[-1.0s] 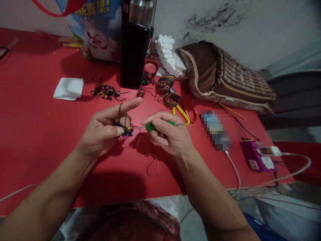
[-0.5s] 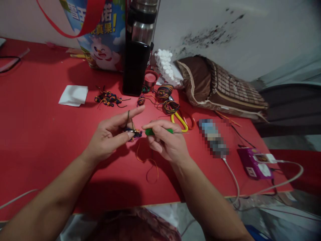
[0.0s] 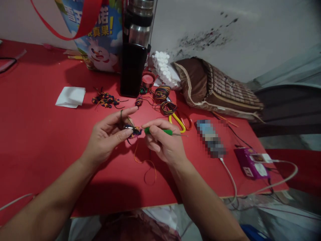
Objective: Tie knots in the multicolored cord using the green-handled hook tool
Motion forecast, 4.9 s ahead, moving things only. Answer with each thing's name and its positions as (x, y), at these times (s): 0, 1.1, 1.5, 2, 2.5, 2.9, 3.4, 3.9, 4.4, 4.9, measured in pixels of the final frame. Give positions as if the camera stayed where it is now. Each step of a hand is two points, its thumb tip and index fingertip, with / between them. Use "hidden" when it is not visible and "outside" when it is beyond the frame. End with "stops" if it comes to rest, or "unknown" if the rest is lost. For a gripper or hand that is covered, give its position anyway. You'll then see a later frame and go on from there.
green-handled hook tool: (159, 131) (160, 141) (163, 135) (163, 132) (161, 128) (167, 128) (168, 136) (166, 131) (157, 128) (150, 128)
multicolored knotted cord piece with orange tail: (133, 131) (128, 129) (130, 127) (132, 136) (136, 139) (136, 137) (135, 135) (133, 137) (138, 136) (134, 129)
left hand: (136, 131)/(136, 109) (130, 126)/(130, 106) (133, 127)/(136, 109) (133, 135)/(151, 119) (135, 139)/(148, 119) (136, 136)/(148, 120) (136, 134)/(143, 117) (133, 135)/(147, 113) (137, 134)/(145, 113) (136, 130)/(133, 103)
right hand: (149, 125)/(144, 127) (143, 132)/(137, 133) (150, 123)/(147, 126) (159, 111)/(148, 131) (154, 110)/(150, 129) (156, 111)/(153, 127) (155, 121)/(154, 140) (156, 113)/(152, 130) (149, 113)/(147, 128) (152, 125)/(148, 124)

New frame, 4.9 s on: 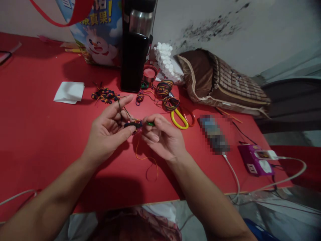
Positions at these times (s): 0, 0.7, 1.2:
green-handled hook tool: (152, 124) (154, 126) (154, 132)
left hand: (137, 126)/(134, 97) (140, 126)/(136, 103) (141, 126)/(137, 101)
right hand: (154, 120)/(149, 120) (144, 123)/(142, 114) (142, 129)/(136, 120)

